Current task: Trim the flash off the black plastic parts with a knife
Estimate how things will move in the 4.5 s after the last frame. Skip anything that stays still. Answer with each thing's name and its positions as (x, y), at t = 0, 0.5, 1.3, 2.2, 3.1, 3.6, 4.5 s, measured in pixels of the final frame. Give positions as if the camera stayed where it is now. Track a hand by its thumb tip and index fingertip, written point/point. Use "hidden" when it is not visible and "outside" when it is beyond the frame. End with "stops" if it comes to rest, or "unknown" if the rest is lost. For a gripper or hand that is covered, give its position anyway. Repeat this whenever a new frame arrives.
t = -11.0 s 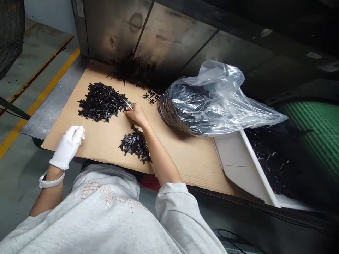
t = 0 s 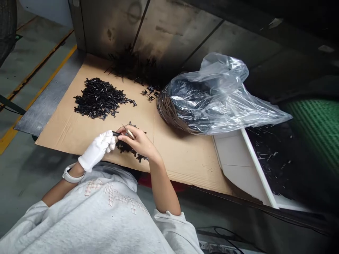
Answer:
craft knife with cream handle: (130, 133) (144, 129) (127, 119) (145, 150) (130, 155) (129, 156) (151, 143)
small black plastic part: (116, 134) (130, 128) hidden hidden hidden hidden hidden
small black plastic part: hidden hidden (115, 118) (124, 140) (126, 151) (125, 153) (126, 142)
left hand: (113, 133)/(113, 144) (104, 130)/(112, 136) (100, 122)/(108, 128) (110, 122)/(117, 145) unknown
right hand: (119, 135)/(118, 135) (130, 130)/(129, 134) (114, 124)/(115, 118) (134, 138)/(125, 143) (125, 157)/(119, 136) (126, 159)/(116, 137) (134, 139)/(133, 145)

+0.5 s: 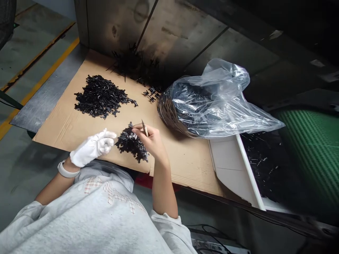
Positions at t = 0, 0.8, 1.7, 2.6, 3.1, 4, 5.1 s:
craft knife with cream handle: (145, 130) (128, 119) (147, 152) (134, 157) (134, 158) (155, 146) (142, 152)
small black plastic part: hidden (117, 117) (127, 141) (130, 153) (129, 155) (130, 144) (125, 146)
left hand: (104, 129)/(113, 135) (101, 121)/(108, 127) (113, 121)/(119, 145) unknown
right hand: (131, 131)/(130, 134) (115, 124)/(116, 117) (137, 140)/(128, 145) (128, 159)/(124, 137) (130, 161)/(122, 139) (139, 142)/(136, 146) (141, 154)/(131, 142)

